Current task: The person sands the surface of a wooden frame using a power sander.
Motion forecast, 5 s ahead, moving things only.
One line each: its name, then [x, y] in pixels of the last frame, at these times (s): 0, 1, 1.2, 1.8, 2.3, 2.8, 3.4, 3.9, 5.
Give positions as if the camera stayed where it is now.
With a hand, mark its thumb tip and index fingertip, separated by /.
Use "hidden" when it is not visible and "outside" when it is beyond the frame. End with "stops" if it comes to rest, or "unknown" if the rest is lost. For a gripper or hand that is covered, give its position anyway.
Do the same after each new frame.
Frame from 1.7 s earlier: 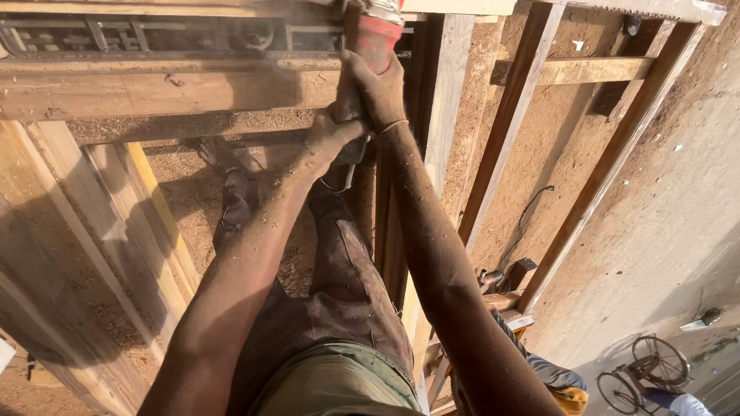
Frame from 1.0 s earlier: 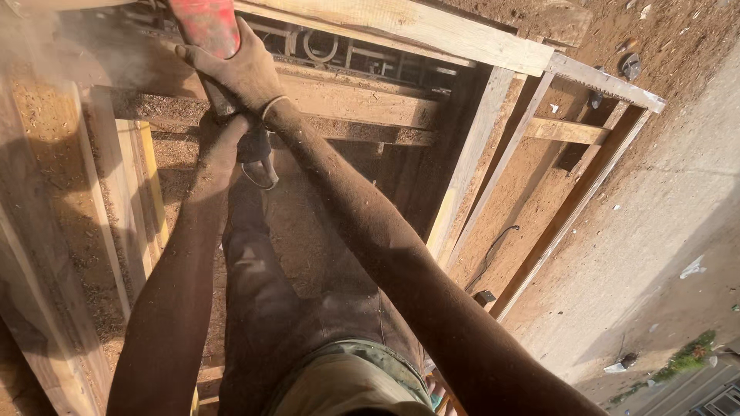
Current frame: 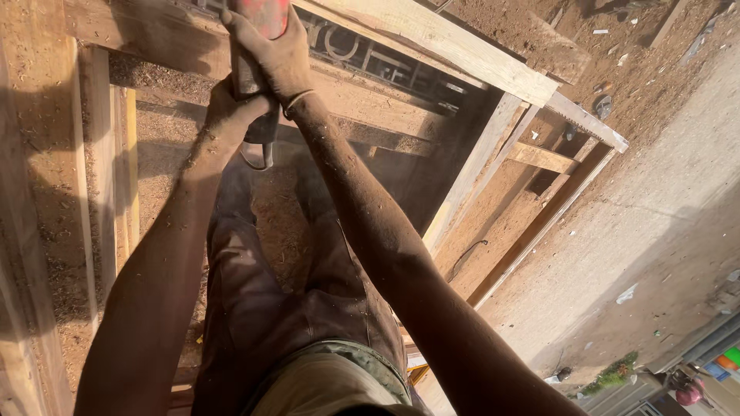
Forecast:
red angle grinder sander: [259, 40] [258, 45] [190, 51] [492, 114] [305, 38] [502, 122] [354, 57] [123, 21] outside
left hand: [278, 102]/[274, 86] [267, 113]/[264, 99] [227, 98]/[232, 86] [458, 158]/[449, 142] [325, 102]/[317, 91] [469, 162]/[462, 148] [335, 121]/[332, 106] [156, 69]/[159, 55] [110, 32]/[116, 19]
right hand: [240, 28]/[267, 14] [240, 38]/[264, 26] [164, 29]/outside [488, 103]/[473, 105] [290, 25]/[315, 14] [498, 110]/[487, 108] [333, 43]/[343, 41] outside unknown

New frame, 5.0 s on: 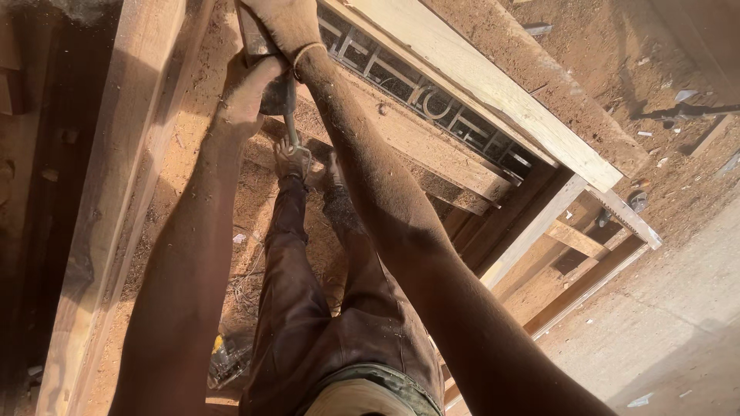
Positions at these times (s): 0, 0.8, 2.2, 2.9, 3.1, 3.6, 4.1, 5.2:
red angle grinder sander: [261, 35] [314, 8] outside outside outside outside outside outside
left hand: [288, 67]/[289, 57] [301, 86]/[301, 81] [261, 73]/[270, 61] [197, 49]/[216, 56] [275, 53]/[275, 46] [258, 55]/[263, 52] [290, 74]/[294, 70] [273, 74]/[272, 83]

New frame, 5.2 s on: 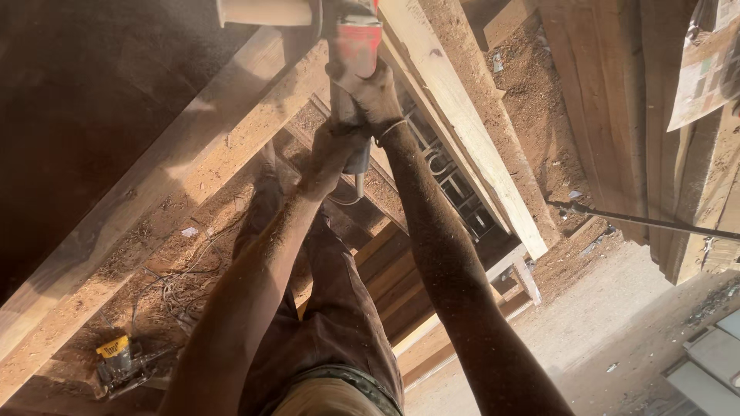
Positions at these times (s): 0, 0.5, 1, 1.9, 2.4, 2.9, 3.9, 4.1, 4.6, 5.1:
red angle grinder sander: [356, 64] [355, 56] [361, 62] [323, 93] [298, 105] [295, 100] [335, 72] [369, 41] [258, 162] [353, 57]
left hand: [372, 130]/[367, 136] [371, 131]/[364, 125] [362, 137]/[359, 131] [348, 166]/[343, 160] [343, 170]/[342, 158] [340, 160]/[335, 154] [371, 137]/[365, 135] [382, 111]/[378, 110] [311, 202]/[305, 191] [381, 128]/[369, 120]
right hand: [332, 74]/[347, 57] [337, 76]/[349, 59] [343, 85]/[353, 64] [303, 118]/[312, 97] [286, 129]/[293, 106] [284, 120]/[290, 96] [319, 93]/[324, 69] [369, 49]/[371, 35] [248, 184]/[252, 153] [330, 70]/[332, 45]

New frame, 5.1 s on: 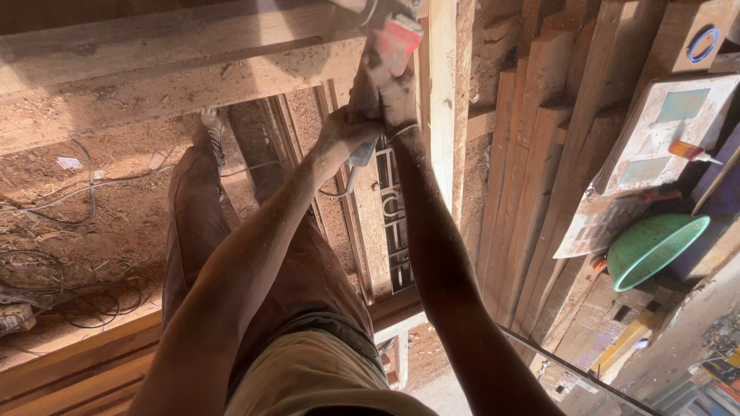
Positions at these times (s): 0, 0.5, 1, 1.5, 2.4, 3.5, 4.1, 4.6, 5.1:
red angle grinder sander: [390, 60] [413, 45] [233, 86] [365, 54] [121, 112] [249, 52] outside [369, 57] [280, 43]
left hand: [388, 131]/[374, 122] [405, 115]/[399, 112] [272, 156]/[265, 145] [376, 133]/[366, 128] [154, 193]/[149, 167] [254, 148]/[254, 133] [73, 211]/[78, 192] [362, 127]/[358, 125] [286, 130]/[283, 113]
right hand: [365, 59]/[370, 45] [401, 56]/[400, 51] [207, 101]/[223, 77] [343, 60]/[348, 45] [92, 124]/[128, 97] [239, 62]/[265, 58] outside [349, 61]/[359, 51] [267, 50]/[297, 42]

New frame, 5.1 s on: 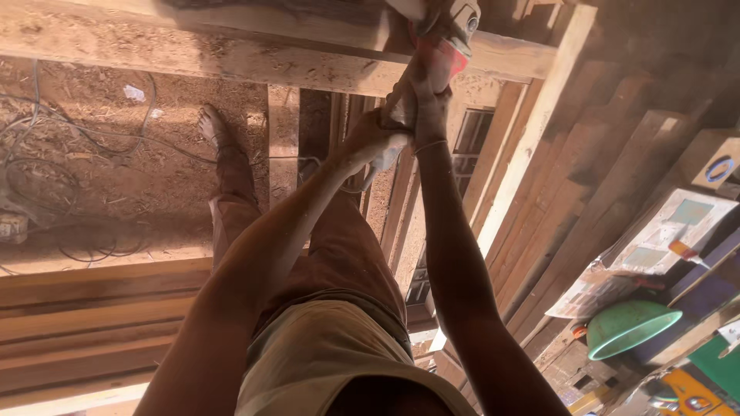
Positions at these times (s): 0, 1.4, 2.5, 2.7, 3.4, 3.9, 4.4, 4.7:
red angle grinder sander: [430, 69] [254, 71] [499, 95] [418, 79] [327, 74] [529, 99] [431, 77] [282, 44]
left hand: [412, 139]/[405, 124] [258, 153]/[251, 133] [467, 156]/[459, 146] [391, 147]/[385, 135] [342, 152]/[331, 130] [507, 150]/[499, 147] [407, 146]/[404, 138] [275, 136]/[268, 115]
right hand: [418, 72]/[432, 72] [228, 80]/[255, 71] [489, 97]/[483, 93] [407, 85]/[422, 89] [305, 94]/[327, 75] [527, 101]/[521, 96] [422, 77]/[420, 78] [259, 52]/[282, 44]

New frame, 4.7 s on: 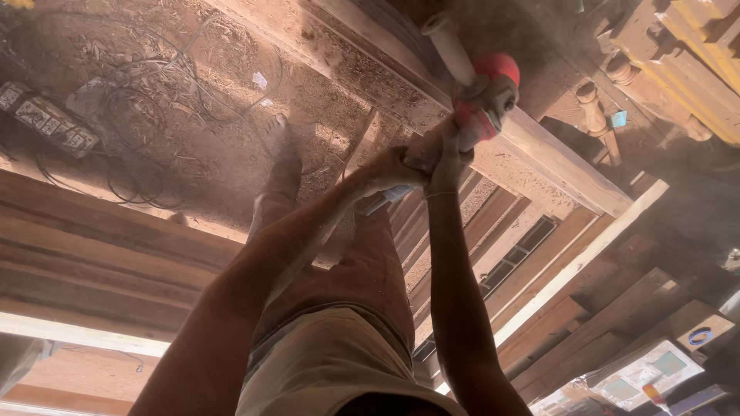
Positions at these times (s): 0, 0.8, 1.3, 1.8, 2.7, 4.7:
red angle grinder sander: [465, 127] [393, 95] [300, 31] [250, 11] [363, 49] outside
left hand: [427, 187]/[419, 167] [367, 158]/[365, 152] [281, 117]/[281, 100] [262, 91]/[260, 76] [336, 122]/[333, 105] [180, 62]/[192, 49]
right hand: [450, 127]/[453, 123] [374, 94]/[386, 98] [272, 30]/[303, 31] [219, 26]/[260, 9] [350, 51]/[374, 58] outside

